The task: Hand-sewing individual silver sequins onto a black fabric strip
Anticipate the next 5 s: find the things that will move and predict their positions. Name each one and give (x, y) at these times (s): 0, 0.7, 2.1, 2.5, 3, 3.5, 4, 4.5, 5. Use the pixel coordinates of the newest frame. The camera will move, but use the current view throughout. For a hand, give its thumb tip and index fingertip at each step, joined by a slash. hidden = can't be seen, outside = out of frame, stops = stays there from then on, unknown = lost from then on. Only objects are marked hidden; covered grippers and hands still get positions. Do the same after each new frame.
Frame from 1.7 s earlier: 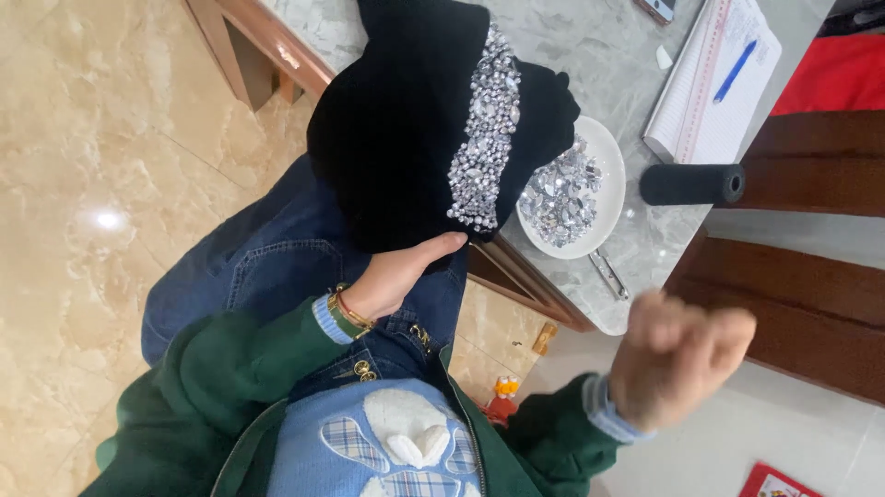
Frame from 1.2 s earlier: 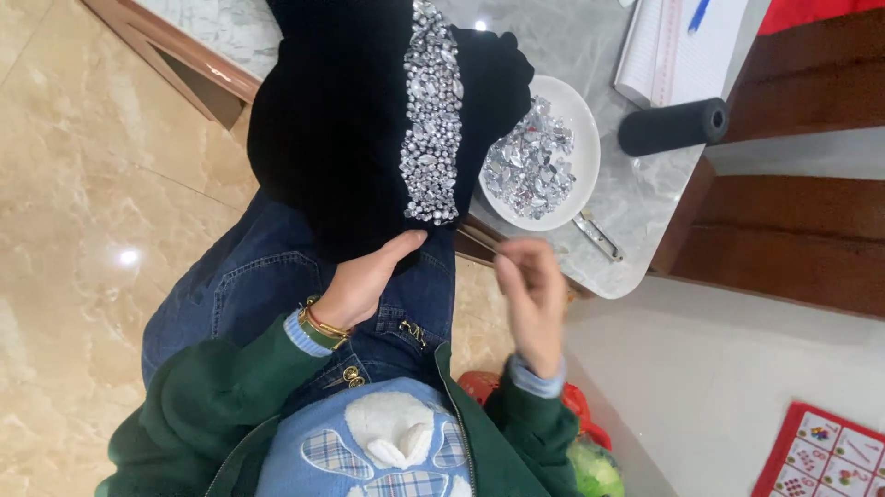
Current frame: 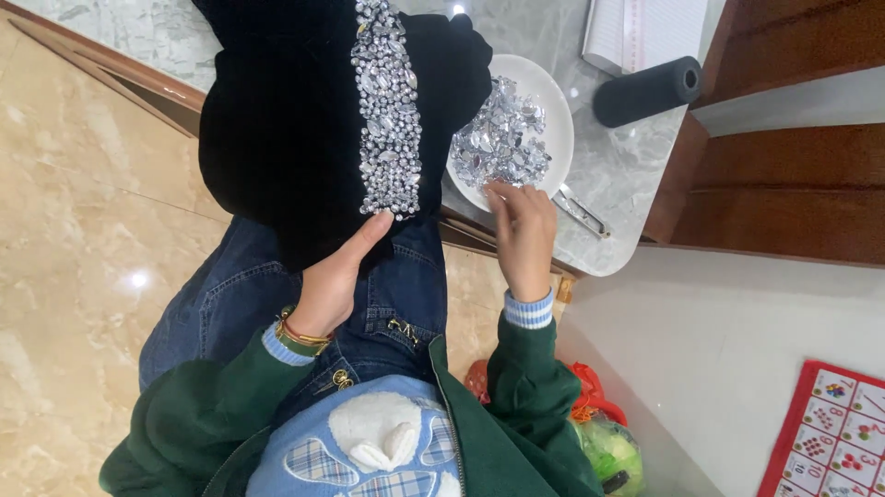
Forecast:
threaded sewing needle: hidden (480, 206) (414, 231) (399, 229) (401, 229) (400, 231) (394, 249) (392, 243) (401, 232)
small silver sequin: hidden (477, 205) (412, 230) (400, 225) (403, 225) (401, 224) hidden hidden hidden
left hand: (396, 230)/(383, 216) (391, 233)/(379, 219) (389, 220)/(384, 218) (387, 220)/(386, 217) (389, 219)/(389, 216) (392, 220)/(391, 221) (391, 219)/(386, 220) (381, 204)/(385, 209) (385, 235)/(379, 228)
right hand: (492, 196)/(489, 191) (482, 207)/(485, 206) (424, 237)/(417, 229) (404, 235)/(401, 229) (406, 232)/(404, 227) (407, 233)/(413, 228) (413, 227)/(410, 214) (397, 239)/(385, 230) (410, 225)/(412, 212)

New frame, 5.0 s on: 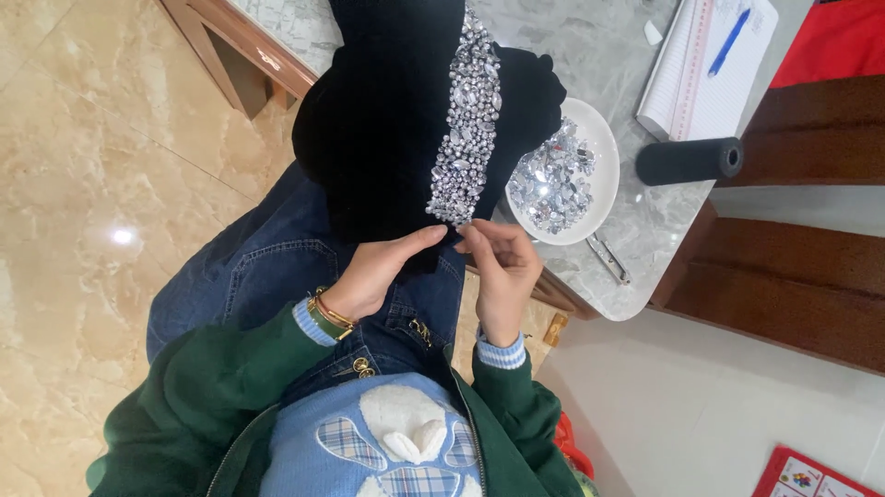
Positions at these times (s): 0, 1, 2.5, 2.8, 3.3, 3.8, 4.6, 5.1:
threaded sewing needle: (459, 235) hidden (692, 474) (618, 400) (524, 305) (454, 234) stops
left hand: (452, 233)/(434, 227) (439, 228)/(421, 214) (441, 238)/(436, 223) (435, 235)/(427, 222) (438, 234)/(415, 213) (444, 233)/(422, 208) (451, 250)/(431, 224) (453, 237)/(429, 210)
right hand: (469, 230)/(473, 219) (678, 299)/(668, 299) outside outside/(791, 490) (516, 247)/(518, 238) (464, 240)/(457, 224) (471, 238)/(460, 225) (458, 237)/(457, 226)

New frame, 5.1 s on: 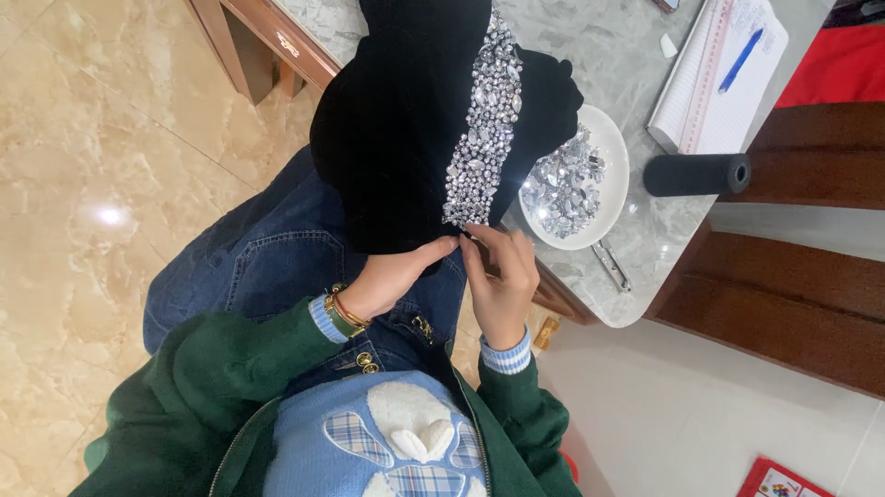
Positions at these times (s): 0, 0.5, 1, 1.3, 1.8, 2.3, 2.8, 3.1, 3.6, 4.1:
left hand: (464, 236)/(439, 207) (465, 233)/(436, 207) (450, 231)/(416, 214) (437, 230)/(418, 221) (436, 235)/(418, 226) (437, 239)/(412, 225) (438, 240)/(411, 220) (440, 240)/(416, 213) (439, 248)/(415, 222) (439, 247)/(418, 226)
right hand: (469, 236)/(469, 224) (484, 238)/(483, 221) (482, 229)/(476, 229) (470, 220)/(465, 222) stops

